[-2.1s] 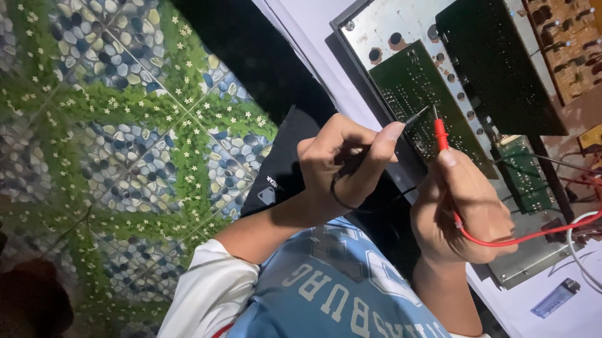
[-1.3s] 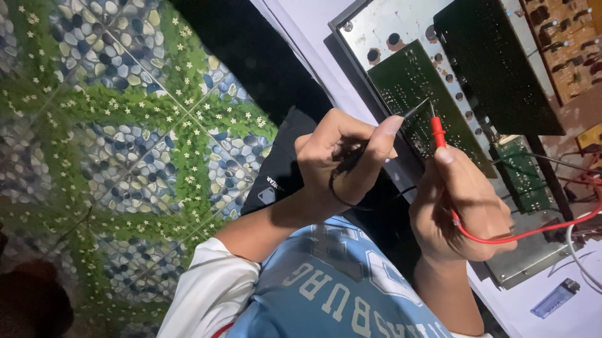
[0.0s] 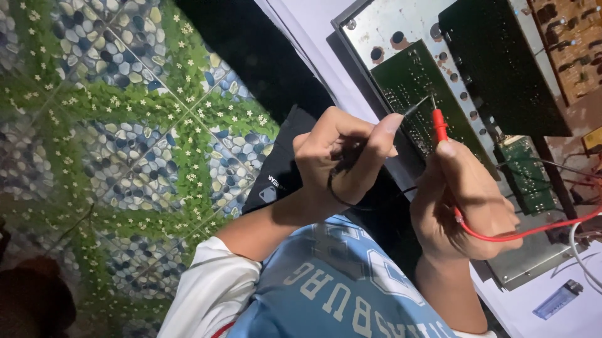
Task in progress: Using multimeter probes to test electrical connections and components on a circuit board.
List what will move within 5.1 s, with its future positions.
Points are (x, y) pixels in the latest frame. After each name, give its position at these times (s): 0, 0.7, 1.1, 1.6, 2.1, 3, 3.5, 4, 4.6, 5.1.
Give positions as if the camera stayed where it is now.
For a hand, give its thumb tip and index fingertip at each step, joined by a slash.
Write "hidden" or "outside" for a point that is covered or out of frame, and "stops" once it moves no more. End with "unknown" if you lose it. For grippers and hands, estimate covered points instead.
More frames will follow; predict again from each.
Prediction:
red multimeter probe: (444, 146) (438, 140) (438, 140) (443, 136) (441, 133) (439, 131) (436, 130) (434, 126) (426, 128) (427, 129)
black multimeter probe: (375, 139) (371, 132) (372, 129) (373, 127) (371, 125) (372, 122) (367, 125) (365, 123) (359, 129) (357, 129)
left hand: (395, 116)/(390, 163) (386, 113)/(387, 144) (388, 109)/(389, 149) (392, 110)/(393, 148) (391, 107)/(393, 145) (389, 105)/(382, 124) (383, 107)/(386, 136) (382, 109)/(374, 127) (377, 109)/(366, 130) (377, 105)/(364, 134)
right hand: (447, 156)/(452, 148) (442, 145)/(445, 142) (443, 149)/(446, 141) (451, 153)/(449, 136) (450, 154)/(443, 136) (439, 141)/(446, 136) (441, 145)/(440, 135) (436, 138)/(438, 129) (426, 143)/(432, 132) (425, 143)/(431, 133)

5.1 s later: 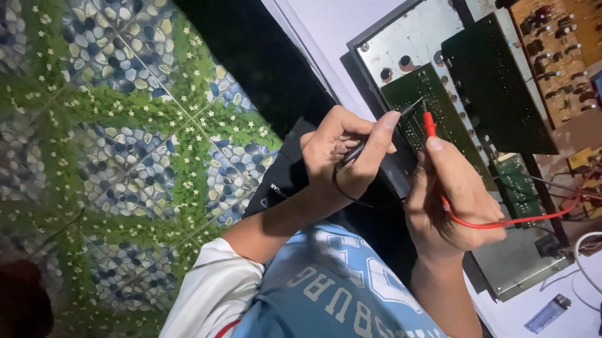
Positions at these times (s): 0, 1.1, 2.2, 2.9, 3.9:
red multimeter probe: (433, 142) (434, 136) (441, 134) (440, 128) (437, 126)
black multimeter probe: (373, 138) (370, 131) (377, 126) stops
left hand: (392, 117)/(378, 143) (390, 110)/(375, 134) (395, 103)/(384, 130) stops
right hand: (430, 154)/(437, 145) (430, 150)/(438, 140) (437, 146)/(444, 136) (433, 142)/(442, 130) (433, 142)/(440, 127)

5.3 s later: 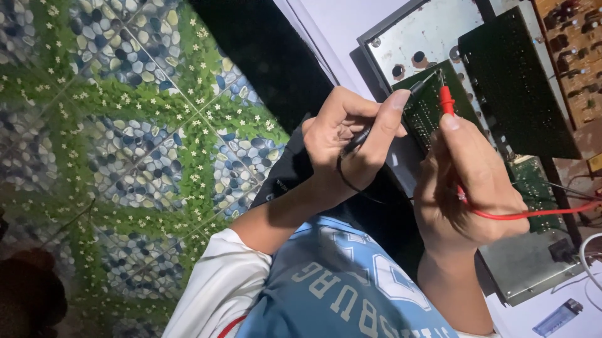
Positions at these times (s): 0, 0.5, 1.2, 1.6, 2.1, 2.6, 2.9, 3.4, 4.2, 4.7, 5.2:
red multimeter probe: (451, 122) (443, 190) (464, 226) (462, 222) (457, 217) (455, 209) (455, 204) (450, 200) (465, 217) (467, 226) (464, 220)
black multimeter probe: (380, 122) (365, 144) (398, 194) (391, 192) (394, 188) (391, 189) (388, 189) (387, 186) (390, 187) (397, 192) (398, 188)
left hand: (401, 98)/(387, 124) (381, 127)/(373, 148) (418, 185)/(400, 196) (410, 181)/(396, 199) (413, 180)/(415, 184) (412, 176)/(395, 195) (409, 174)/(392, 202) (406, 172)/(389, 198) (413, 170)/(395, 202) (421, 180)/(398, 197) (426, 172)/(402, 192)
right hand: (442, 142)/(452, 124) (437, 192)/(449, 187) (461, 231)/(469, 227) (456, 225)/(466, 216) (452, 221)/(461, 212) (452, 212)/(463, 207) (453, 211)/(458, 204) (451, 207)/(455, 196) (463, 224)/(471, 221) (463, 231)/(473, 236) (461, 227)/(467, 220)

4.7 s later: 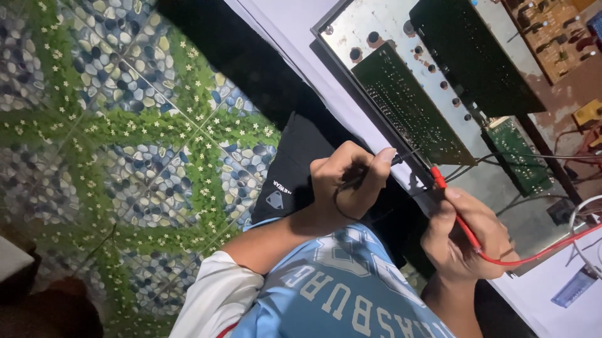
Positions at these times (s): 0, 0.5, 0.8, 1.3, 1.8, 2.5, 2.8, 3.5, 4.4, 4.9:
red multimeter probe: (451, 198) (447, 192) (448, 190) (442, 186) (441, 183) (439, 181) (440, 181) (439, 180) (428, 166) (428, 166)
black multimeter probe: (370, 172) (368, 168) (374, 166) (367, 164) (369, 161) (369, 159) (365, 158) (366, 159) (357, 150) (356, 150)
left hand: (388, 156)/(373, 177) (390, 147)/(374, 171) (401, 148)/(380, 166) (392, 140)/(368, 169) (393, 137)/(403, 138) (397, 134)/(387, 149) (395, 132)/(374, 156) (395, 131)/(370, 160) (380, 121)/(360, 152) (376, 118)/(357, 152)
right hand: (448, 204)/(460, 207) (444, 200)/(451, 192) (446, 196)/(453, 193) (442, 191)/(447, 190) (440, 189)/(445, 187) (440, 183)/(425, 185) (439, 188)/(443, 189) (438, 187)/(440, 185) (429, 173)/(429, 164) (427, 173)/(432, 163)

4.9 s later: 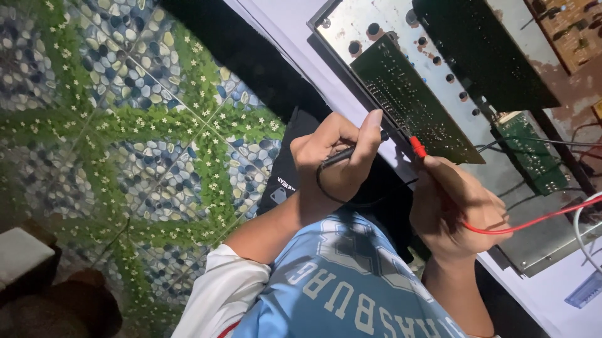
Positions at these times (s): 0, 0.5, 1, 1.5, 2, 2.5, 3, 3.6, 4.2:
red multimeter probe: (431, 165) (431, 165) (428, 165) (429, 161) (428, 162) (422, 154) (423, 156) (423, 155) (419, 152)
black multimeter probe: (353, 150) (352, 149) (349, 147) (350, 146) (348, 144) (347, 143) (348, 142) (345, 140) (344, 138)
left hand: (374, 117)/(354, 152) (373, 115)/(356, 150) (370, 111)/(354, 149) (371, 111)/(356, 147) (367, 108)/(352, 146) (367, 107)/(350, 144) (368, 107)/(351, 144) (362, 104)/(350, 141) (361, 103)/(347, 141)
right hand: (430, 172)/(435, 162) (430, 171)/(436, 163) (425, 170)/(429, 162) (432, 167)/(431, 160) (425, 167)/(428, 159) (421, 156)/(424, 151) (421, 157)/(426, 152) (416, 156)/(425, 152) (419, 155)/(421, 149)

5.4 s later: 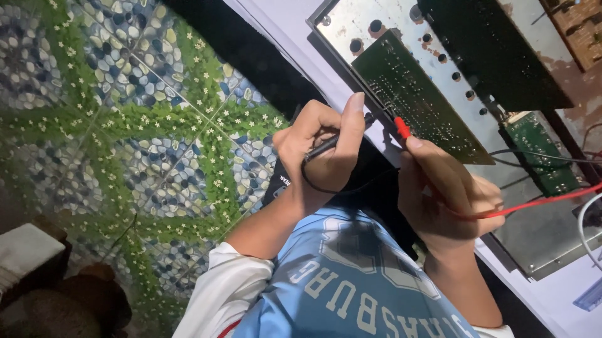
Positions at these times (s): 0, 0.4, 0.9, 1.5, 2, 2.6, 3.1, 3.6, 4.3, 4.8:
red multimeter probe: (416, 147) (418, 150) (419, 151) (416, 146) (416, 146) (416, 149) (410, 140) (406, 137) (423, 160) (478, 205)
black multimeter probe: (339, 137) (338, 137) (338, 137) (337, 135) (336, 135) (331, 133) (326, 128) (327, 128) (328, 134) (364, 162)
left hand: (356, 101)/(344, 139) (356, 101)/(344, 139) (357, 101)/(344, 140) (355, 97)/(342, 138) (353, 98)/(341, 137) (345, 96)/(336, 133) (337, 89)/(329, 127) (340, 88)/(331, 129) (343, 95)/(333, 135) (393, 124)/(354, 174)
right hand: (413, 151)/(417, 147) (416, 153)/(421, 150) (418, 156)/(425, 151) (414, 151)/(417, 145) (412, 153)/(420, 145) (415, 154)/(430, 148) (407, 144)/(408, 143) (401, 143)/(401, 138) (423, 170)/(504, 200) (474, 210)/(479, 203)

